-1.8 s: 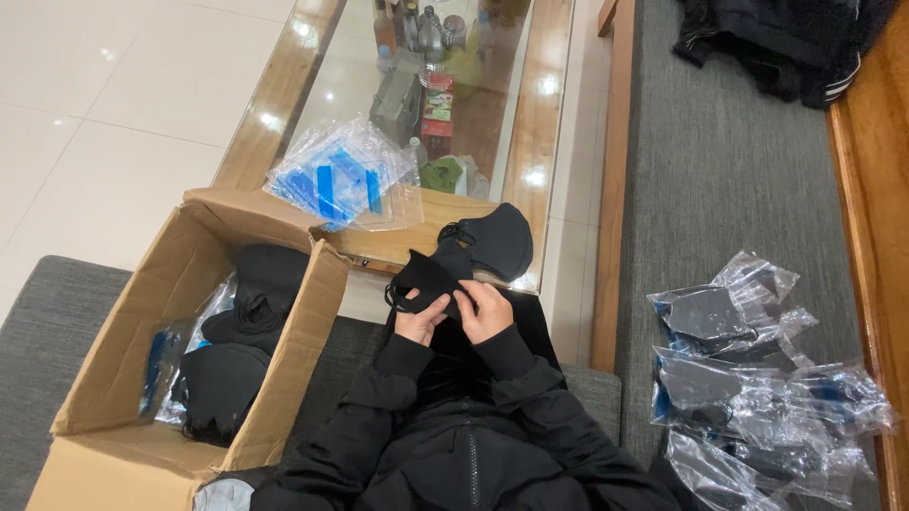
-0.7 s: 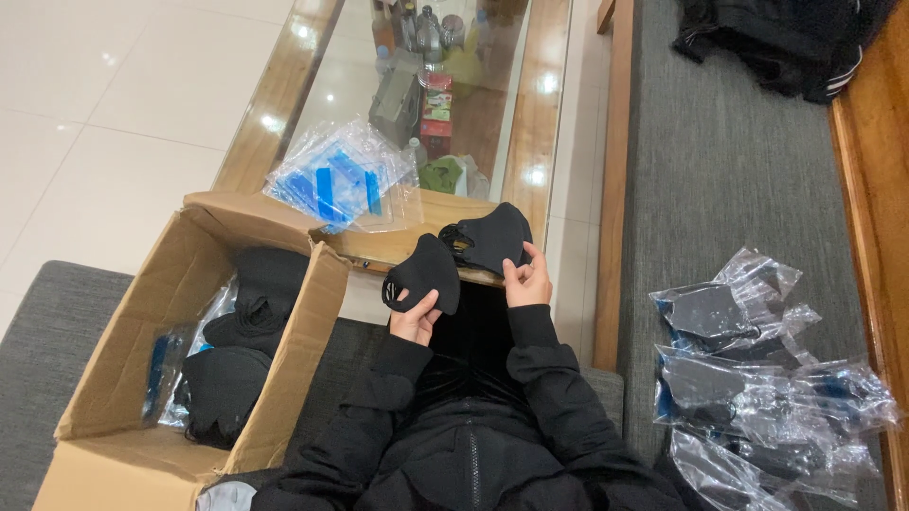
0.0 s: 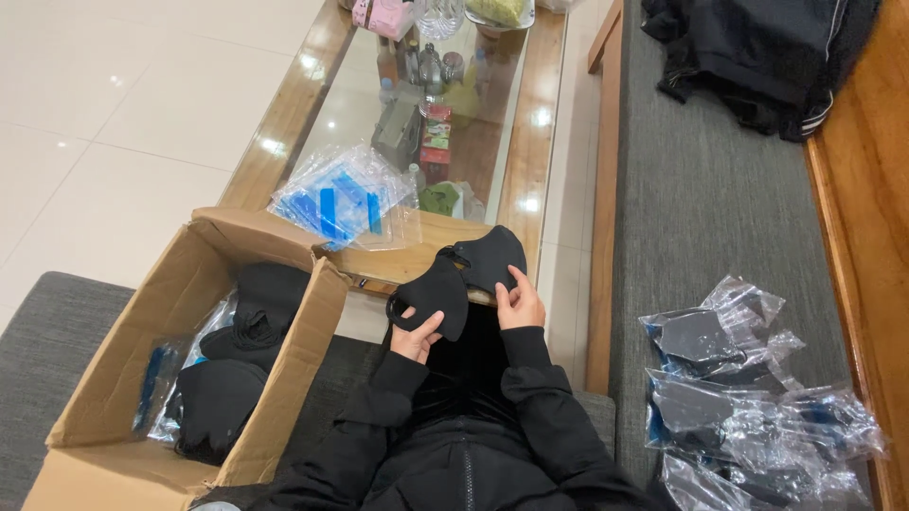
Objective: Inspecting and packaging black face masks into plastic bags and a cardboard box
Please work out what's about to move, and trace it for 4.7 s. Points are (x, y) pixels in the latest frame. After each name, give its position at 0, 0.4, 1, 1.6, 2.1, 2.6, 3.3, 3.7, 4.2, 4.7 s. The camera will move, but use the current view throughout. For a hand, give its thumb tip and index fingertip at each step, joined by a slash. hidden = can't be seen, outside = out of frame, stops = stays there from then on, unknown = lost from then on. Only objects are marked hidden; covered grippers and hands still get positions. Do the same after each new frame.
bunch of black face masks: (430, 298) (440, 299) (445, 309) (441, 311) (424, 302) (433, 304) (430, 293) (431, 294) (434, 292) (454, 298)
black face mask: hidden hidden hidden hidden (453, 288) (459, 274) (486, 256) (482, 253) (485, 243) (489, 246)
left hand: (443, 313)/(426, 295) (455, 313)/(438, 303) (464, 321)/(452, 306) (462, 320)/(450, 308) (452, 314)/(436, 302) (446, 312)/(427, 303) (442, 303)/(428, 294) (445, 304)/(430, 293) (441, 302)/(441, 289) (458, 306)/(460, 298)
right hand: (499, 285)/(509, 267) (458, 298)/(474, 271) (467, 295)/(473, 267) (459, 300)/(466, 298) (454, 309)/(457, 298) (481, 284)/(485, 276) (504, 271)/(520, 254) (499, 270)/(504, 252) (503, 258)/(510, 240) (472, 293)/(486, 261)

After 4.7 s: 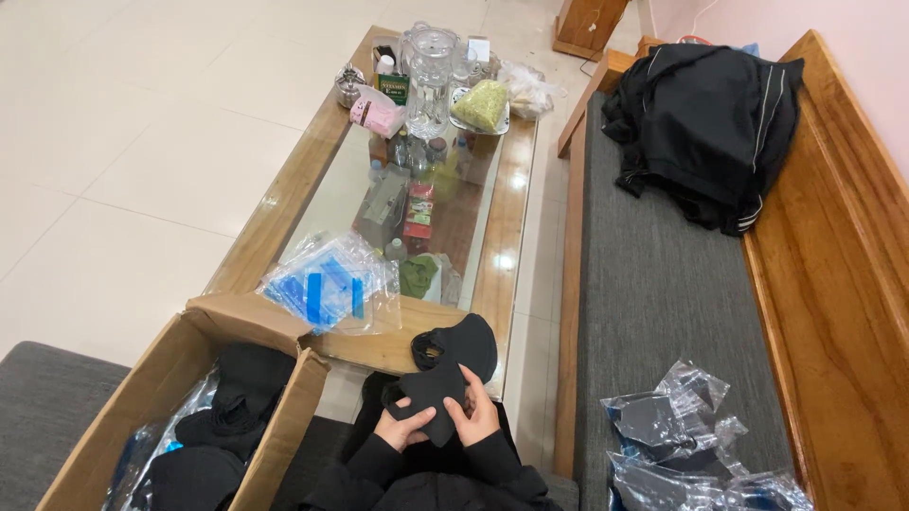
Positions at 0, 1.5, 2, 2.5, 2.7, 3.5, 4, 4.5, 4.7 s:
bunch of black face masks: (429, 399) (400, 392) (394, 397) (380, 387) (384, 381) (394, 380) (409, 380) (418, 388) (418, 392)
black face mask: hidden (429, 372) (423, 364) (462, 345) stops
left hand: (433, 407)/(435, 396) (429, 396)/(414, 393) (416, 404)/(383, 397) (397, 403)/(378, 394) (402, 397)/(382, 387) (401, 395)/(390, 385) (415, 393)/(411, 381) (426, 404)/(423, 391) (427, 405)/(426, 394)
right hand: (447, 397)/(460, 364) (431, 401)/(433, 389) (441, 379)/(440, 374) (480, 360)/(488, 353) (480, 361)/(491, 350) (460, 366)/(467, 339) (462, 360)/(469, 333) (436, 375)/(444, 344) (442, 370)/(443, 355)

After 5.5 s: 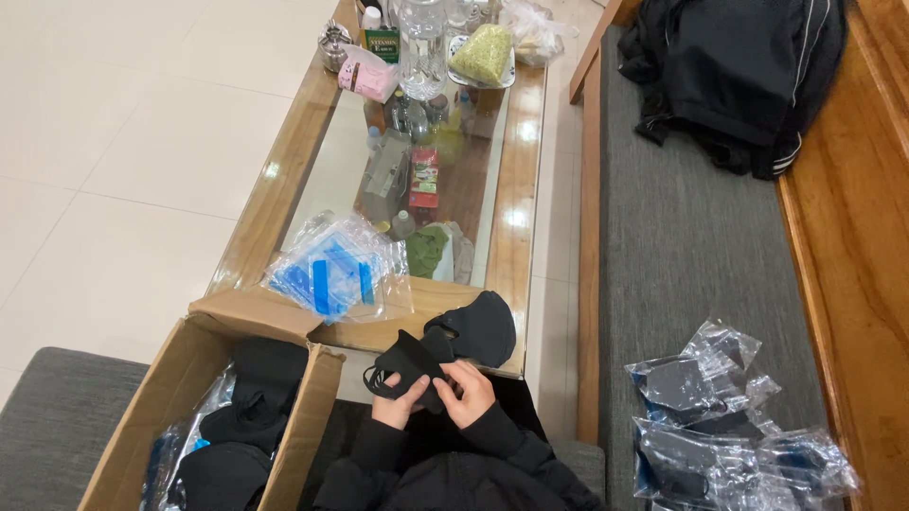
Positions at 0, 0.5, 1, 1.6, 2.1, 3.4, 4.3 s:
bunch of black face masks: (405, 365) (413, 385) (393, 363) (404, 368) (417, 366) (434, 388) (411, 368)
black face mask: (433, 355) (433, 350) (475, 326) stops
left hand: (425, 378)/(424, 371) (436, 394)/(415, 379) (415, 380)/(387, 369) (427, 384)/(399, 372) (427, 384)/(401, 374) (445, 397)/(445, 386) (433, 387)/(424, 372)
right hand: (436, 379)/(435, 372) (448, 365)/(446, 357) (491, 344)/(500, 333) (485, 342)/(497, 310) (474, 350)/(479, 319) (460, 355)/(461, 353) (447, 375)/(446, 372)

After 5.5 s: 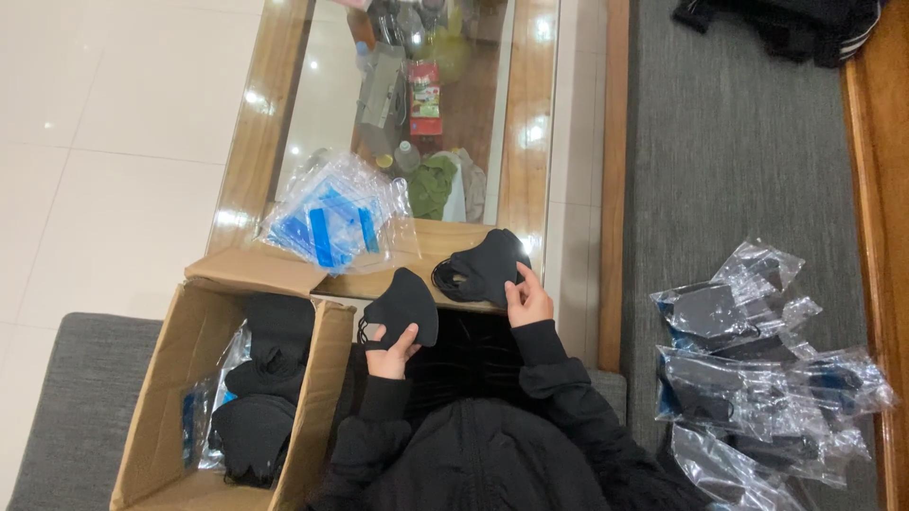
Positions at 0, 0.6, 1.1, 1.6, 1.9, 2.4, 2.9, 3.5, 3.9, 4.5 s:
bunch of black face masks: (402, 308) (407, 308) (438, 318) (444, 335) (434, 329) (418, 318) (392, 310) (411, 308) (419, 305) (442, 323)
black face mask: hidden hidden hidden hidden hidden (441, 319) (483, 269) stops
left hand: (419, 320)/(387, 318) (419, 326)/(399, 319) (446, 334)/(439, 316) (457, 346)/(450, 329) (446, 335)/(422, 322) (443, 333)/(433, 317) (407, 325)/(387, 322) (429, 323)/(409, 317) (426, 326)/(403, 317) (448, 334)/(448, 318)
right hand: (509, 284)/(518, 264) (482, 294)/(487, 261) (479, 291)/(483, 262) (472, 302)/(468, 292) (462, 309)/(464, 304) (455, 318)/(454, 307) (496, 282)/(499, 281) (507, 281)/(519, 258) (505, 280)/(514, 255) (469, 298)/(470, 277)

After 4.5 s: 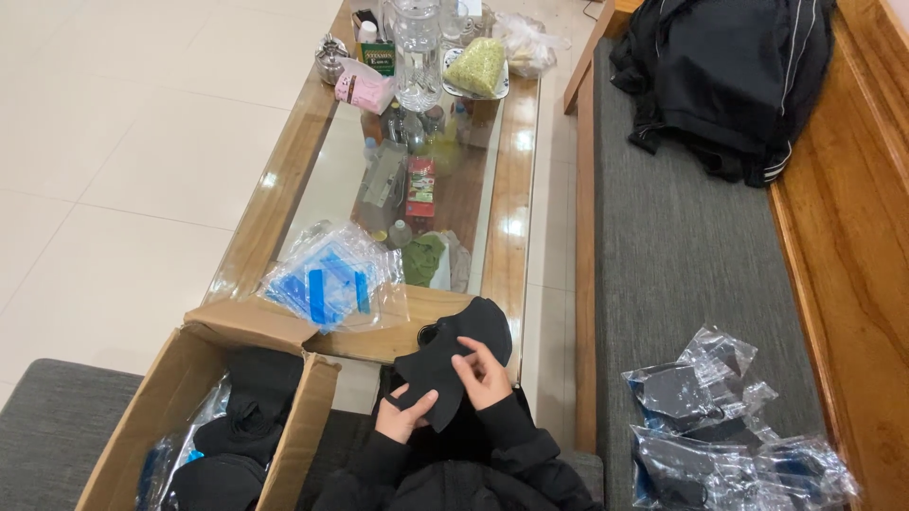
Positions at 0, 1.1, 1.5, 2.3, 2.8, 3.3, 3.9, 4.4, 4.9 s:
bunch of black face masks: (429, 382) (405, 375) (405, 374) (406, 371) (406, 372) (406, 373) (406, 372) (409, 383) (399, 374)
black face mask: hidden (431, 373) (431, 370) (430, 367) (430, 368) (430, 369) (430, 368) (432, 366) (466, 336)
left hand: (434, 392)/(434, 379) (422, 388)/(422, 382) (423, 388)/(421, 381) (424, 388)/(423, 384) (423, 389)/(424, 383) (422, 389)/(422, 382) (423, 390)/(423, 383) (428, 392)/(423, 376) (411, 387)/(396, 383)
right hand: (456, 358)/(458, 339) (439, 378)/(439, 372) (439, 382)/(438, 376) (438, 383)/(438, 376) (438, 385)/(437, 378) (439, 386)/(438, 375) (439, 387)/(439, 376) (445, 377)/(440, 368) (482, 354)/(486, 343)

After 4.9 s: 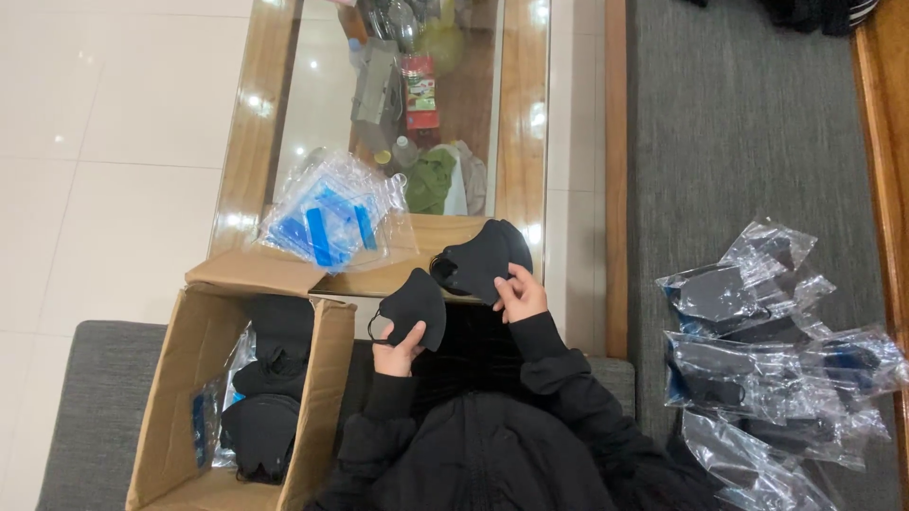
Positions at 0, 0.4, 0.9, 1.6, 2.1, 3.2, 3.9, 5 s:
bunch of black face masks: (412, 309) (424, 310) (426, 310) (439, 306) (444, 305) (470, 274) (473, 271) (481, 275)
stack of black face masks: (487, 258) (487, 258) (487, 258) (487, 258) (487, 258) (487, 258) (475, 268) (481, 277)
left hand: (426, 322)/(411, 319) (438, 323)/(422, 316) (435, 323)/(428, 308) (438, 319)/(437, 310) (445, 317)/(432, 339) (432, 322)/(430, 307) (430, 323)/(431, 307) (468, 290)/(459, 245)
right hand: (498, 280)/(501, 268) (510, 275)/(517, 252) (477, 289)/(478, 257) (478, 289)/(477, 258) (462, 301)/(474, 281) (498, 273)/(505, 255) (492, 276)/(520, 240) (481, 287)/(507, 252)

